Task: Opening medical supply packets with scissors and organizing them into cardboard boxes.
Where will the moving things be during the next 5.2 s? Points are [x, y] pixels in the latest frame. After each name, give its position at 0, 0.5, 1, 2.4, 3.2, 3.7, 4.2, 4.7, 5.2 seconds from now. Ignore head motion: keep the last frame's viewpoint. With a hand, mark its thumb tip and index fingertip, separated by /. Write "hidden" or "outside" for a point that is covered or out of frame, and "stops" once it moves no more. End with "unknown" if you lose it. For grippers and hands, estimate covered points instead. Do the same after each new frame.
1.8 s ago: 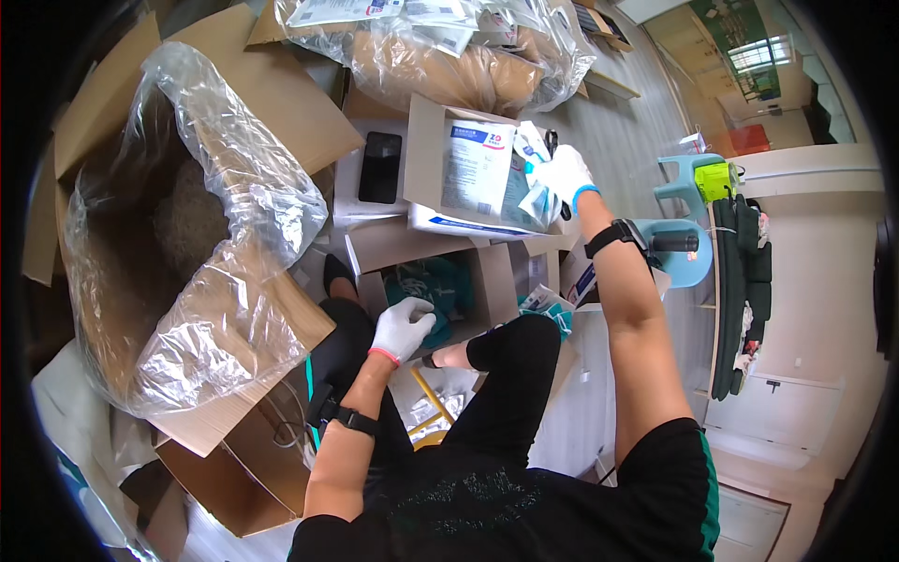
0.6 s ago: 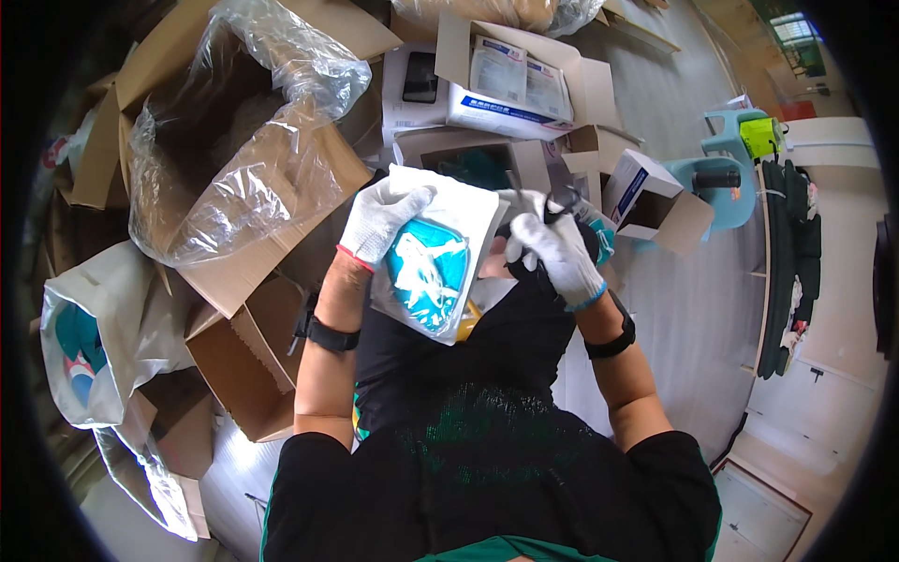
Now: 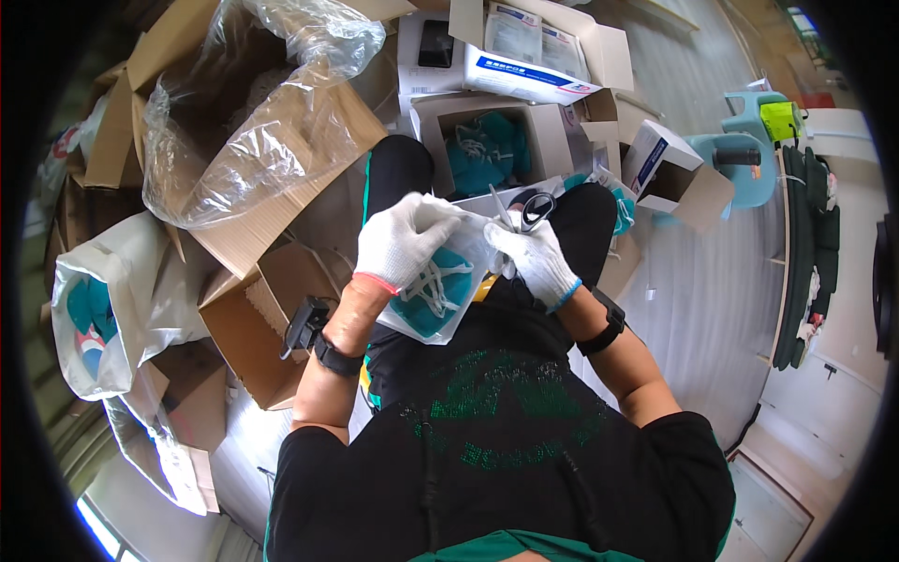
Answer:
black-handled scissors: [520, 214] [537, 195] [489, 198] [498, 201] [503, 261] [512, 256] [517, 248] [515, 206] [565, 62]
bunch of teal mask packets: [438, 274] [453, 299] [448, 302] [430, 261] [432, 262] [441, 246] [443, 244] [437, 208] [417, 168]
left hand: [450, 225]/[445, 211] [478, 248]/[483, 236] [474, 238]/[480, 242] [417, 199]/[415, 188] [440, 210]/[440, 204] [432, 238]/[443, 218] [443, 232]/[452, 214] [431, 199]/[441, 179] [391, 152]/[415, 139]
right hand: [493, 224]/[498, 228] [578, 157]/[525, 144] [520, 214]/[510, 183] [480, 227]/[483, 206] [514, 296]/[512, 276] [514, 292]/[513, 270] [510, 272]/[513, 250] [522, 231]/[512, 200] [558, 68]/[579, 63]

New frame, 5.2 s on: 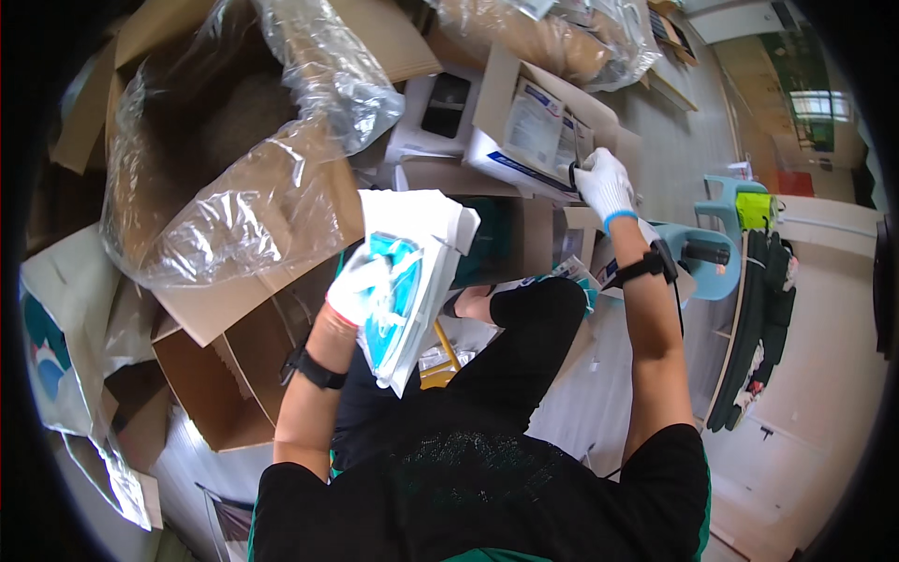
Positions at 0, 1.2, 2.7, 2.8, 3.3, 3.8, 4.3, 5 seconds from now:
bunch of teal mask packets: [407, 281] [491, 332] [509, 320] [492, 309] [484, 272] [493, 245] [494, 248] [523, 246]
left hand: [384, 261]/[408, 242] [511, 288]/[488, 284] [482, 229]/[475, 250] [489, 229]/[486, 250] [445, 229]/[447, 240] [429, 236]/[437, 256] [429, 239]/[441, 257] [507, 200]/[479, 182]
right hand: [568, 172]/[590, 168] [512, 276]/[506, 261] [627, 331]/[599, 308] [611, 322]/[581, 290] [496, 337]/[508, 330] [525, 267]/[525, 275] [540, 252]/[532, 274] [554, 266]/[558, 285]

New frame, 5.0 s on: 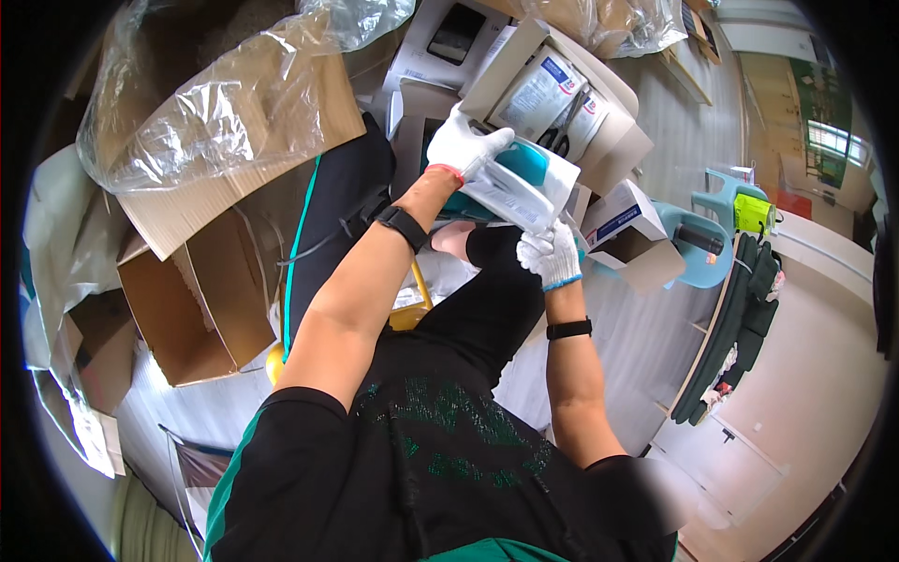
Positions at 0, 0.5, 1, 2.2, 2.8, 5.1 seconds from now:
bunch of teal mask packets: [517, 183] [504, 201] [479, 214] [479, 207] [473, 210] [492, 173]
white and blue mask carton: [553, 112] [565, 94] [553, 72] [541, 70] [547, 59] [556, 57]
left hand: [508, 130]/[479, 111] [498, 71]/[499, 103] [481, 41]/[483, 44] [544, 108]/[547, 102] [550, 90]/[556, 88] [540, 68]/[528, 72]
right hand: [547, 211]/[549, 230] [550, 225]/[545, 251] [528, 221]/[517, 242] [495, 188]/[487, 205] [492, 215]/[487, 229] [511, 214]/[494, 211]

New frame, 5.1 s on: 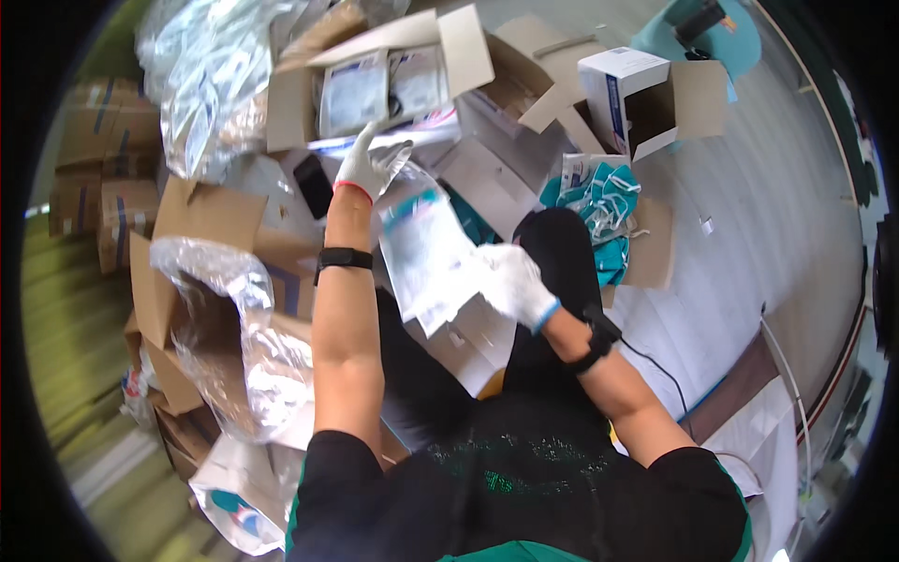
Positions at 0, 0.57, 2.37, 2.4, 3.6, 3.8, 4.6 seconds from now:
bunch of teal mask packets: [426, 253] [473, 264] hidden hidden hidden hidden hidden
bunch of teal mask packets: hidden hidden [351, 101] [351, 101] [374, 85] [374, 84] [379, 70]
white and blue mask carton: [384, 96] [405, 92] stops
left hand: [378, 128]/[389, 129] [367, 249]/[403, 236] [473, 238]/[466, 237] [469, 243]/[463, 242] [475, 242]/[473, 239] [475, 241]/[474, 236] [471, 233]/[468, 229]
right hand: [469, 265]/[467, 267] [533, 242]/[510, 267] [335, 25]/[342, 27] [352, 42]/[368, 46] [371, 67]/[387, 63] [366, 71]/[389, 61] [392, 26]/[392, 29]

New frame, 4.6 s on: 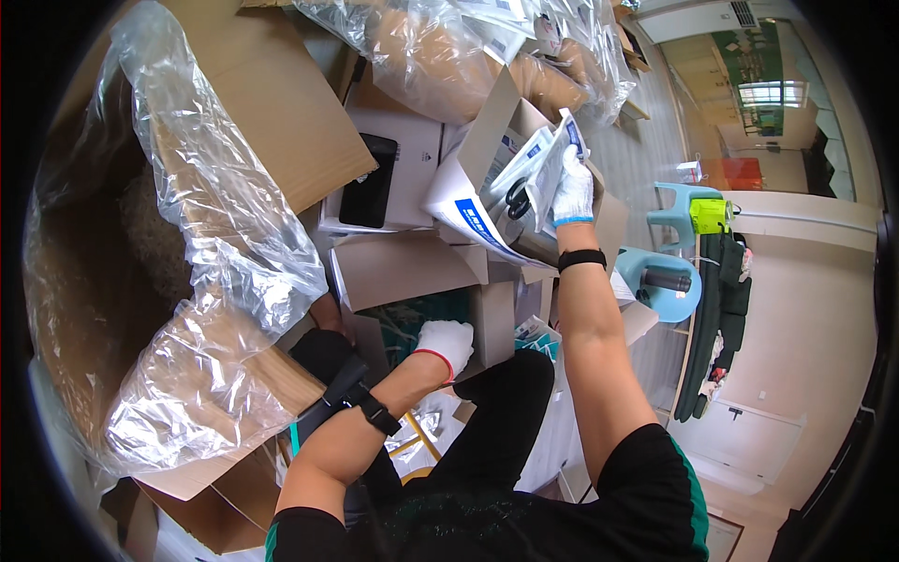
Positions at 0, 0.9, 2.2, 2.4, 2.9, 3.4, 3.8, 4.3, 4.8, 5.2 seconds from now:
black-handled scissors: [518, 197] [552, 197] [566, 242] [612, 273] [600, 438] [536, 381] [516, 471] [504, 486] [496, 474] [500, 471]
bunch of teal mask packets: [541, 169] [576, 183] [453, 238] [474, 275] [523, 476] [494, 436] [452, 531] [414, 523] stops
left hand: [468, 348]/[459, 338] [543, 235]/[530, 173] [418, 306]/[394, 259] [431, 348]/[417, 317] [456, 493]/[498, 495] [318, 493]/[286, 490] [473, 514]/[467, 472] [415, 513]/[407, 491] [426, 521]/[426, 499] [425, 498]/[416, 479]
right hand: [571, 143]/[558, 136] [612, 162]/[593, 140] [568, 219]/[577, 223] [611, 247]/[595, 246] [596, 447]/[569, 414] [542, 387]/[551, 379] [497, 501]/[490, 476] [473, 509]/[474, 495] [467, 498]/[475, 474] [476, 484]/[479, 481]

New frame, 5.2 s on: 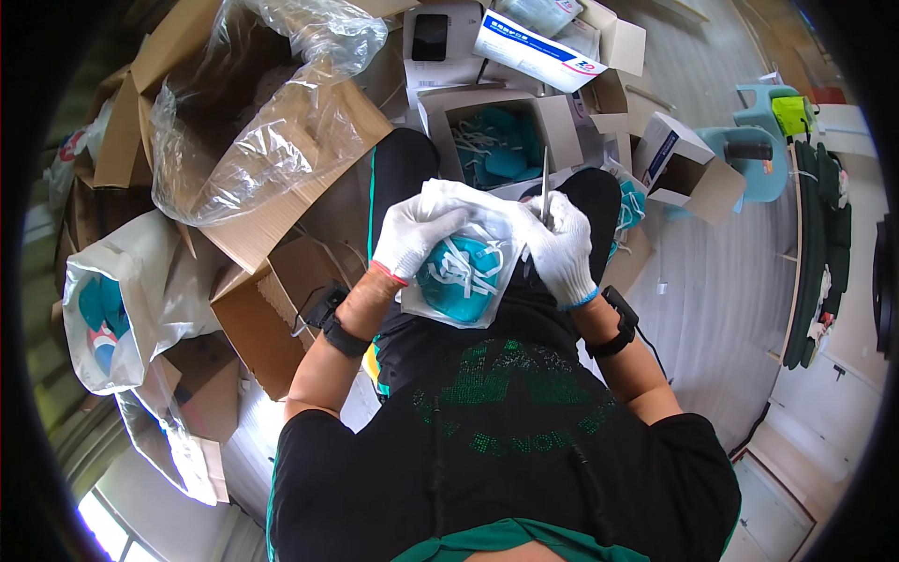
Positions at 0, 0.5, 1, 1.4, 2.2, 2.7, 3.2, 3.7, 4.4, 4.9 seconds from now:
black-handled scissors: [545, 200] [550, 195] [528, 178] [524, 183] [554, 214] [519, 281] [510, 271] [515, 262] [504, 261] [509, 268]
bunch of teal mask packets: [461, 257] [477, 246] [483, 268] [482, 272] [470, 287] [445, 284] [416, 264] [389, 258] [434, 251] [433, 252]
left hand: [465, 218]/[462, 208] [464, 191]/[453, 177] [497, 222]/[486, 206] [494, 225]/[494, 206] [482, 260]/[476, 254] [443, 274]/[452, 252] [415, 241]/[427, 223] [381, 215]/[400, 227] [428, 228]/[427, 215] [429, 231]/[442, 217]
right hand: [521, 213]/[526, 214] [525, 199]/[524, 200] [519, 202]/[516, 200] [512, 201]/[508, 208] [540, 206]/[531, 205] [520, 293]/[518, 281] [530, 299]/[516, 278] [511, 283]/[512, 260] [507, 300]/[511, 276] [503, 305]/[503, 281]

